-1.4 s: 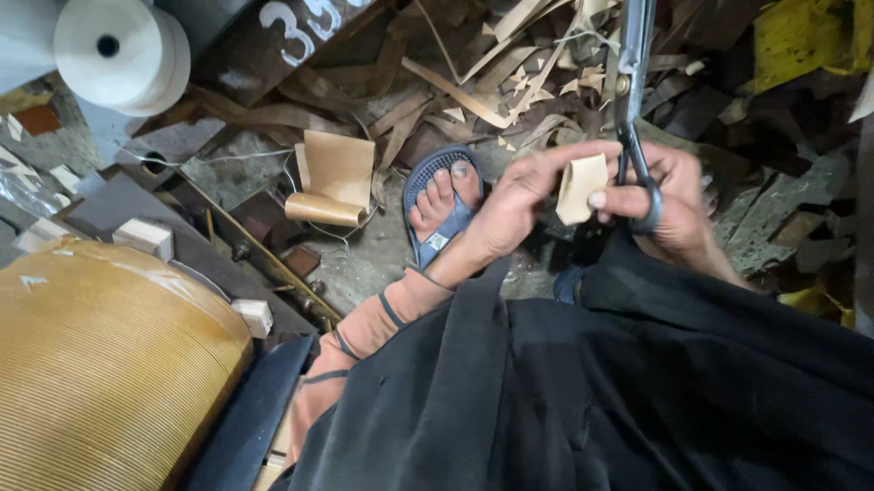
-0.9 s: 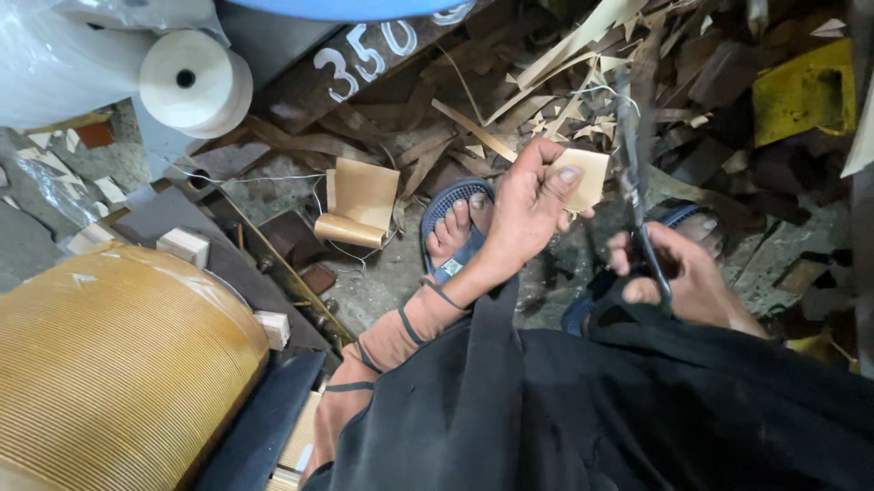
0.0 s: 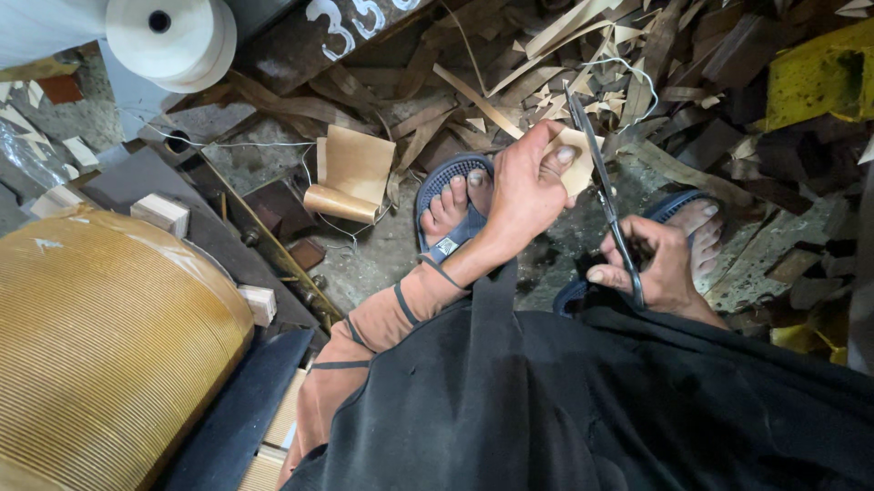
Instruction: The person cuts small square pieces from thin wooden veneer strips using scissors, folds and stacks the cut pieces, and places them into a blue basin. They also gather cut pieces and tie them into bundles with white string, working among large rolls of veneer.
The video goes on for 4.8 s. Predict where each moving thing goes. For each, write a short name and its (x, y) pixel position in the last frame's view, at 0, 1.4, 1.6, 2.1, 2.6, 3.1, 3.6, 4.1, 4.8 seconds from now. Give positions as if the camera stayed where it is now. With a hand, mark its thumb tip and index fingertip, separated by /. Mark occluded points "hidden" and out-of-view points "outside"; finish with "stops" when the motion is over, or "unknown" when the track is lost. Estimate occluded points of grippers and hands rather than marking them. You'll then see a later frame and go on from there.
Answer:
large metal scissors: (605, 195) (684, 117) (720, 126) (752, 101) (767, 96) (813, 106) (793, 86) (775, 73) (760, 72)
tan figure-eight cutout: (576, 160) (617, 165) (616, 157) (625, 168) (631, 174) (648, 152) (636, 125) (638, 112) (655, 126)
left hand: (571, 150)/(573, 139) (603, 144)/(630, 126) (580, 139)/(612, 127) (593, 155)/(620, 146) (604, 162)/(617, 126) (614, 177)/(621, 136) (623, 177)/(620, 164) (620, 160)/(611, 156) (619, 157)/(621, 133)
right hand: (591, 276)/(608, 251) (634, 202)/(640, 173) (637, 196)/(673, 168) (665, 165)/(686, 144) (661, 158)/(692, 155) (682, 172)/(700, 158) (670, 164)/(690, 158) (671, 158)/(699, 137) (666, 159)/(696, 141)

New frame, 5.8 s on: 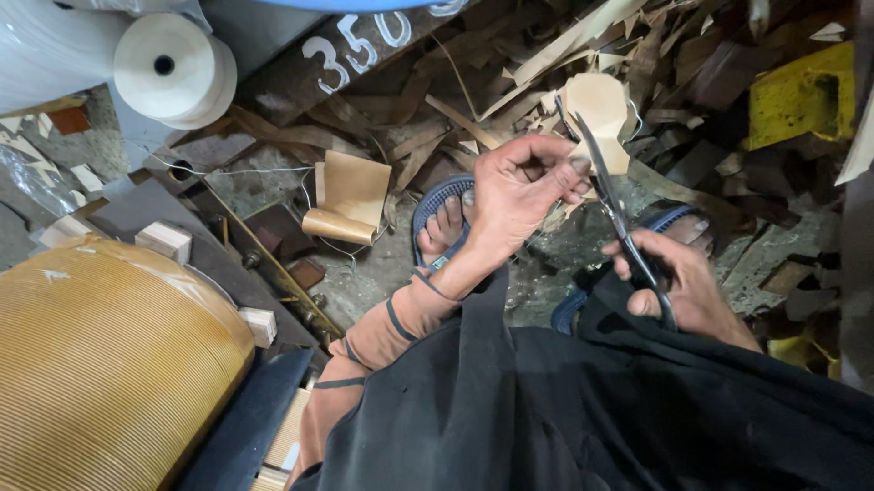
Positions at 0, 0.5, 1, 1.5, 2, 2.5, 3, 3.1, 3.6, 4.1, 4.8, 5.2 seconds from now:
large metal scissors: (613, 211) (588, 222) (598, 230) (591, 233) (603, 206) (600, 202) (604, 208) (603, 208) (601, 220) (565, 115) hidden hidden
tan figure-eight cutout: (597, 123) (568, 141) (568, 140) (564, 128) (553, 118) (552, 122) (562, 132) (560, 132) (553, 135) (514, 104) (517, 143) (596, 229)
left hand: (576, 165)/(576, 149) (553, 177)/(552, 168) (553, 182)/(551, 182) (547, 177)/(547, 167) (556, 165)/(550, 159) (570, 185)/(567, 159) (579, 192)/(576, 161) (581, 191)/(576, 163) (563, 171)/(555, 166) (527, 160)/(486, 137) (520, 186)/(506, 162) (516, 275)/(543, 252)
right hand: (633, 307)/(611, 252) (625, 301)/(584, 257) (603, 307)/(603, 282) (599, 336)/(586, 275) (576, 284)/(612, 229) (570, 289)/(624, 224) (569, 283)/(628, 245) (572, 279)/(630, 253) (591, 304)/(613, 246) (599, 197)/(628, 153) (501, 209)/(487, 187) (628, 307)/(599, 233)

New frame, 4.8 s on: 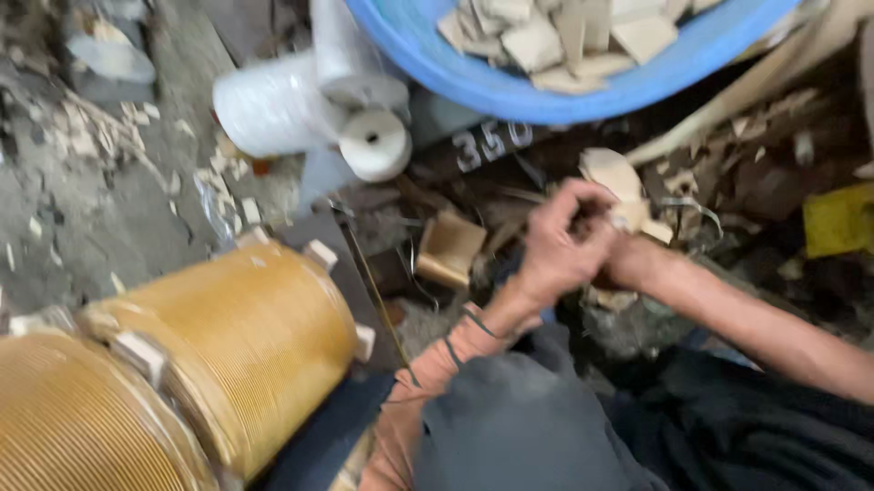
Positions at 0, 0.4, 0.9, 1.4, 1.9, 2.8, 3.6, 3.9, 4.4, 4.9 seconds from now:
tan figure-eight cutout: (619, 191) (672, 248) (626, 384) (686, 324) (690, 316) hidden (752, 384) stops
tan figure-eight cutout: hidden hidden hidden (643, 367) (670, 367) hidden (711, 375) stops
left hand: (619, 218)/(611, 200) (612, 277)/(636, 257) (574, 380)/(585, 375) (682, 314)/(677, 294) (677, 319)/(671, 307) (814, 423)/outside outside outside outside outside
right hand: (581, 263)/(572, 244) (699, 305)/(675, 260) (635, 379)/(637, 362) (648, 330)/(642, 310) (653, 337)/(668, 330) outside outside/(782, 469) (840, 476)/(799, 461) (807, 452)/(816, 436) outside

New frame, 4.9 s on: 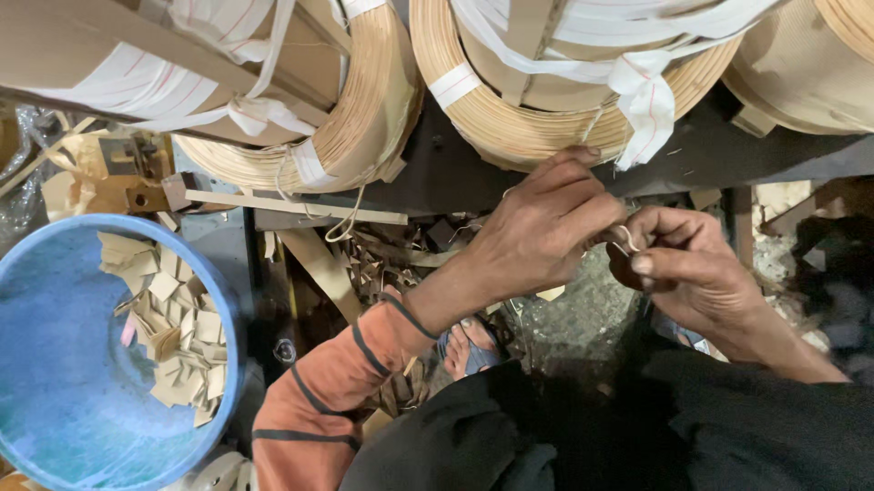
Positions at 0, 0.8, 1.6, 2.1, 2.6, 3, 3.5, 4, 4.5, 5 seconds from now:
tan figure-eight cutout: (559, 250) (559, 250) (559, 250) (538, 245) (563, 257) (559, 264) (555, 281) (606, 268) (752, 261) (816, 305)
cream wrapped wire: (623, 240) (664, 240) (587, 238) (587, 238) (587, 238) (587, 238) (587, 238) (587, 238) (611, 251) (661, 247)
left hand: (598, 224)/(607, 217) (613, 225)/(623, 221) (491, 226)/(489, 213) (511, 269)/(511, 256) (554, 264)/(550, 234) (543, 268)/(542, 254) (543, 264)/(535, 251) (574, 272)/(576, 267) (613, 294)/(619, 305) (703, 305)/(712, 304)
right hand: (644, 266)/(639, 247) (734, 255)/(720, 241) (594, 344)/(596, 349) (570, 254)/(571, 237) (585, 266)/(583, 249) (581, 272)/(580, 247) (589, 287)/(590, 266) (607, 288)/(587, 249) (720, 302)/(708, 299) (753, 333)/(752, 325)

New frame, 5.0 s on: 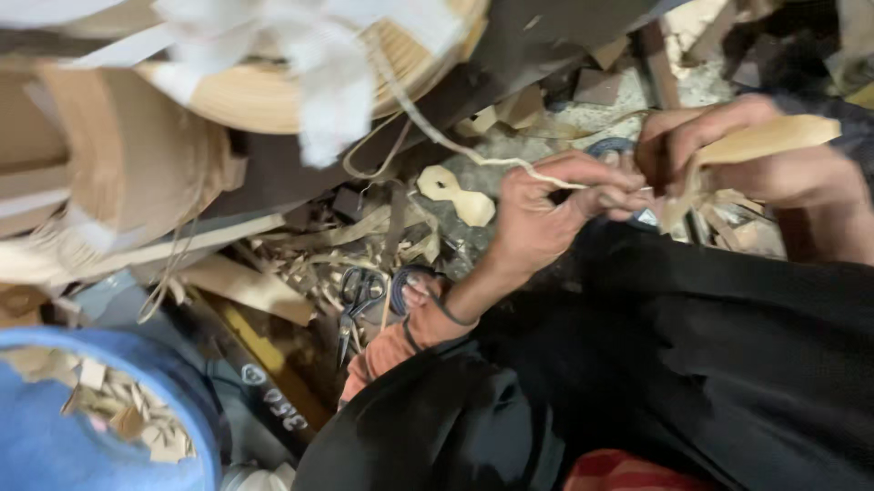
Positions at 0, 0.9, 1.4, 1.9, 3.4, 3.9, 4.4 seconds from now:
tan figure-eight cutout: (737, 147) (667, 171) (487, 77) (366, 50) (395, 35) (441, 22) (387, 42)
cream wrapped wire: (526, 168) (520, 182) (444, 154) stops
left hand: (613, 197)/(624, 190) (563, 221)/(547, 210) (408, 114)/(394, 80) (414, 80)/(419, 91) (372, 50)/outside unknown
right hand: (681, 198)/(678, 190) (610, 199)/(580, 201) (436, 42)/(436, 17) (424, 3)/outside outside (494, 27)/outside (453, 2)/outside

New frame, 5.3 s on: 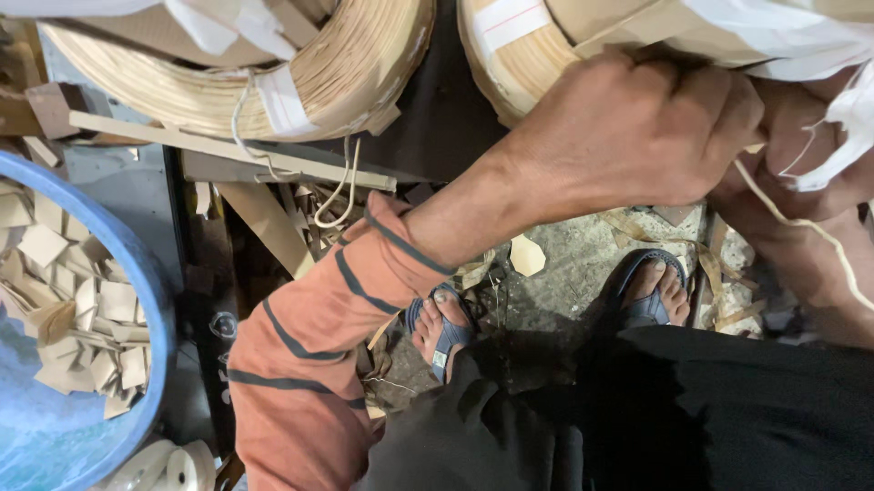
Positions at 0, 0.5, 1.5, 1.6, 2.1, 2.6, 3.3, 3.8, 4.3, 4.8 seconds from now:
tan figure-eight cutout: (752, 145) (742, 134) (734, 128) (722, 136) (734, 134) (725, 126) (714, 115) hidden hidden hidden
left hand: (704, 112)/(709, 80) (714, 105)/(708, 61) (658, 130)/(702, 78) (683, 120)/(704, 78) (704, 110)/(709, 74) (699, 104)/(725, 51) (671, 94)/(695, 55) (650, 108)/(682, 60) (656, 106)/(677, 79) (663, 106)/(684, 75)
right hand: (702, 99)/(728, 80) (704, 93)/(725, 77) (707, 106)/(748, 63) (711, 106)/(754, 64) (720, 108)/(749, 74) (735, 92)/(757, 67) (746, 82)/(745, 61) (729, 94)/(758, 98) (752, 83)/(755, 78) (722, 82)/(734, 68)

